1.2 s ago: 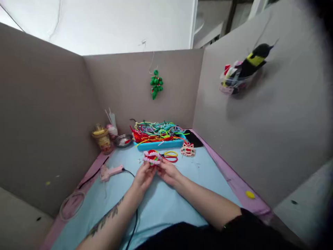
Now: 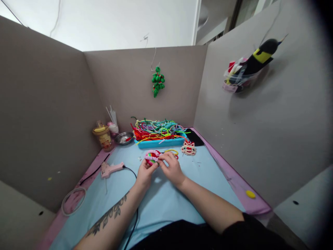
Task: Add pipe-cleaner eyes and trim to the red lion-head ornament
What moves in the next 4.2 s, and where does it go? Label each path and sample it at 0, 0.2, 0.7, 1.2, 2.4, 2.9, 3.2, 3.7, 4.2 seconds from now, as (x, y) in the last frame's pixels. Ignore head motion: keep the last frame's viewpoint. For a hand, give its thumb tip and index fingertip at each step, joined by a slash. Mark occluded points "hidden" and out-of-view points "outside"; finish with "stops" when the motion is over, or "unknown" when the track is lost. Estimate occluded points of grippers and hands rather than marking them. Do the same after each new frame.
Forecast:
left hand: (158, 164)/(154, 156) (156, 162)/(154, 155) (156, 163)/(154, 155) (158, 163)/(155, 155) (152, 158)/(151, 154) (146, 155)/(147, 152) (147, 156)/(149, 152) (150, 157)/(150, 154) (151, 158)/(149, 154)

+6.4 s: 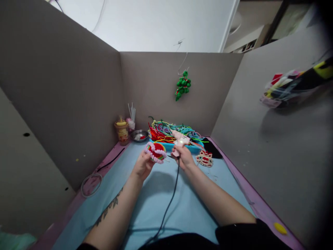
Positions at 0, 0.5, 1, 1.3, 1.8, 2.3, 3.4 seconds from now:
pink hot glue gun: (180, 140) (179, 161) (177, 165) stops
left hand: (152, 153)/(152, 149) (159, 155)/(154, 145) stops
right hand: (172, 145)/(174, 146) (175, 169)/(171, 158) (174, 170)/(174, 168) (174, 171)/(176, 171) stops

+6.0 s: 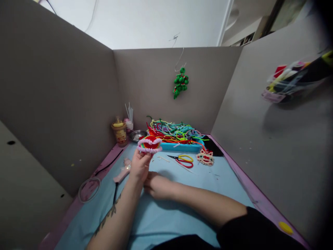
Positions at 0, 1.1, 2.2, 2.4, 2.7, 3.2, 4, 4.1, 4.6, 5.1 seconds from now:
red lion-head ornament with pink trim: (150, 144) (166, 153) (166, 154) (166, 154) (166, 154) (166, 154) (169, 156) stops
left hand: (153, 152)/(147, 144) (170, 162)/(164, 155) (171, 163)/(165, 155) (171, 163)/(165, 155) (171, 164)/(165, 154) (167, 159)/(163, 152) (172, 164)/(168, 154) stops
right hand: (146, 181)/(148, 181) (176, 163)/(174, 164) (177, 160)/(176, 163) (177, 160)/(176, 164) (177, 160)/(176, 163) (181, 157)/(179, 158) (175, 162)/(172, 159) stops

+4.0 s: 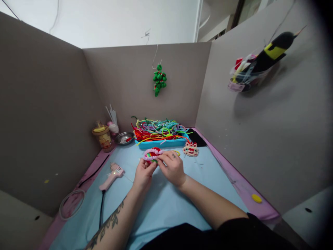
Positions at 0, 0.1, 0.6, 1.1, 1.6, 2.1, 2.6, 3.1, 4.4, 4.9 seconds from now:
left hand: (157, 162)/(153, 154) (157, 163)/(153, 154) (157, 163)/(153, 153) (157, 163)/(153, 154) (158, 163)/(154, 154) (157, 163)/(154, 158) (158, 164)/(156, 160) (159, 165)/(157, 160) (156, 163)/(153, 157) (159, 164)/(155, 159)

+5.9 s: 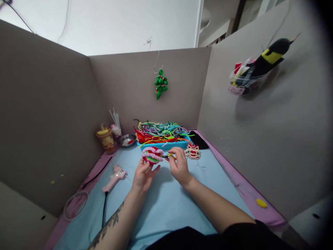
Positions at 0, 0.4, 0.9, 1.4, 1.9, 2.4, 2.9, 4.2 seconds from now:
left hand: (150, 161)/(149, 155) (149, 159)/(150, 155) (150, 159)/(150, 155) (147, 161)/(145, 152) (154, 162)/(152, 154) (155, 165)/(154, 156) (158, 165)/(154, 157) (152, 161)/(151, 156)
right hand: (171, 156)/(167, 153) (161, 163)/(160, 160) (163, 160)/(163, 158) (162, 159)/(164, 156) (164, 158)/(167, 155) (165, 157)/(167, 152) (164, 159)/(163, 158) (160, 163)/(160, 154)

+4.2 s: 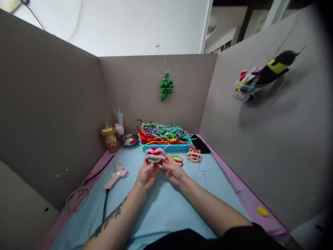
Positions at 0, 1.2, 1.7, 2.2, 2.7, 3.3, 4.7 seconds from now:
red lion-head ornament with pink trim: (155, 155) (169, 153) (171, 153) (170, 153) (167, 151) (156, 154) (161, 157)
pink hot glue gun: (118, 175) (118, 175) (118, 175) (116, 175) (101, 176) stops
black pipe cleaner: (100, 172) hidden (149, 164) (160, 168) stops
right hand: (162, 164)/(162, 154) (173, 156)/(175, 150) (174, 155)/(176, 150) (173, 155)/(176, 151) (173, 155)/(175, 149) (171, 155)/(172, 156) (167, 161)/(165, 161)

